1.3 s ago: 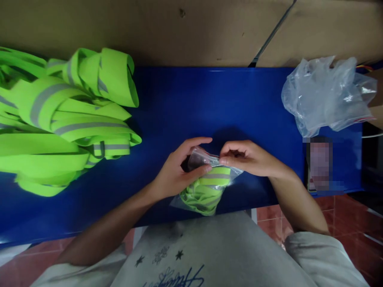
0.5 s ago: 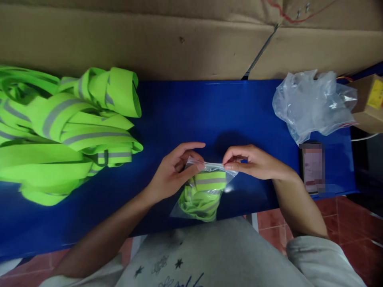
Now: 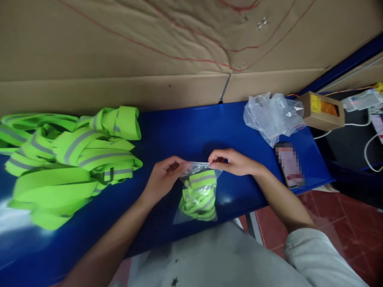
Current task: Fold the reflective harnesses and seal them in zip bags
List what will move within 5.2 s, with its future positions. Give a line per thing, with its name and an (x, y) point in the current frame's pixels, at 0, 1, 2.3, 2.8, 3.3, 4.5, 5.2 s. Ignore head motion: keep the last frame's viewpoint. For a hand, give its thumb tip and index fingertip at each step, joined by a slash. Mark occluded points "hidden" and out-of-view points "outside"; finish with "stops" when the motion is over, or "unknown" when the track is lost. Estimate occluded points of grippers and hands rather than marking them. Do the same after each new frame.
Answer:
zip bag with folded green harness: (198, 192) (202, 170) (159, 139) (113, 139) (50, 139) (50, 139) (198, 91)
left hand: (189, 165)/(189, 166) (195, 172)/(195, 162) (146, 194)/(95, 180) unknown
right hand: (210, 167)/(209, 167) (217, 165)/(218, 158) (217, 166)/(213, 151) (206, 176)/(203, 169) (304, 123)/(307, 125) (211, 146)/(210, 139) (210, 148)/(205, 141)

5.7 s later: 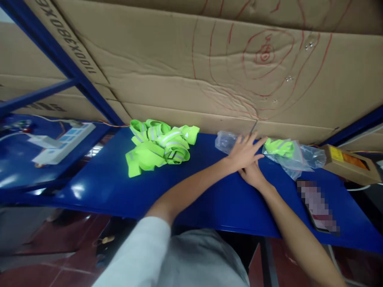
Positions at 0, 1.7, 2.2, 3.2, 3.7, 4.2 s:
green reflective harness: (144, 158) (141, 154) (214, 159) (212, 166) stops
left hand: (265, 151)/(266, 136) (131, 153)/(141, 156) (204, 160)/(200, 153) (193, 169)/(205, 159) (203, 175)/(212, 167) (203, 169)/(202, 169)
right hand: (236, 163)/(234, 153) (276, 146)/(289, 138) (229, 176)/(225, 159) (219, 183)/(218, 166) (222, 179)/(219, 168) (222, 174)/(222, 160)

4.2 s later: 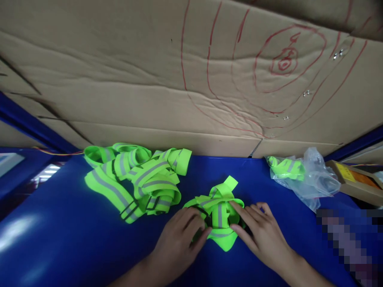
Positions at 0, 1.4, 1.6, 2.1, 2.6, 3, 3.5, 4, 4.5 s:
green reflective harness: (218, 215) (220, 227) (218, 234) (221, 236) (215, 237) (208, 212) (207, 216) (209, 216) (211, 217)
left hand: (205, 226)/(205, 227) (215, 278)/(207, 211) (198, 252)/(216, 236) outside/(227, 269) outside/(225, 274) (192, 231)/(190, 221) (200, 249)/(199, 248) (211, 249)/(212, 241) (215, 263)/(225, 257)
right hand: (233, 226)/(229, 203) (240, 271)/(237, 247) (247, 244)/(241, 235) unknown

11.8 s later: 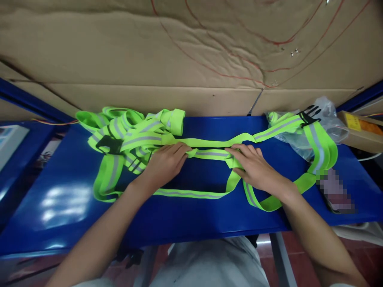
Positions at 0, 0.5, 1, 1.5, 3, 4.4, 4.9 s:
green reflective harness: (212, 155) (212, 159) (213, 163) (223, 162) (222, 166) (230, 169) (229, 170)
left hand: (187, 155)/(190, 150) (187, 157)/(190, 151) (185, 159)/(195, 149) (214, 184)/(225, 170) (226, 177)/(227, 174) (242, 195)/(229, 180) (241, 209)/(233, 192)
right hand: (232, 166)/(224, 150) (227, 163)/(230, 164) (234, 185)/(224, 169) (256, 158)/(244, 155) (246, 157)/(241, 153) (268, 139)/(258, 138) (247, 156)/(244, 145)

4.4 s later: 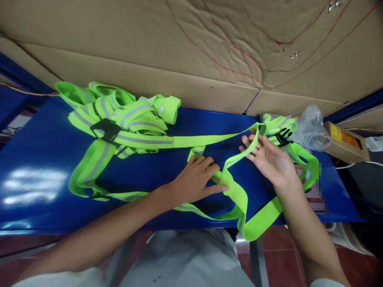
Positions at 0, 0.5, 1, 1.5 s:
left hand: (227, 189)/(217, 174) (225, 203)/(219, 186) (215, 168)/(214, 157) (204, 159)/(204, 153)
right hand: (259, 137)/(250, 136) (237, 151)/(235, 142) (239, 156)/(241, 144) (246, 151)/(243, 141)

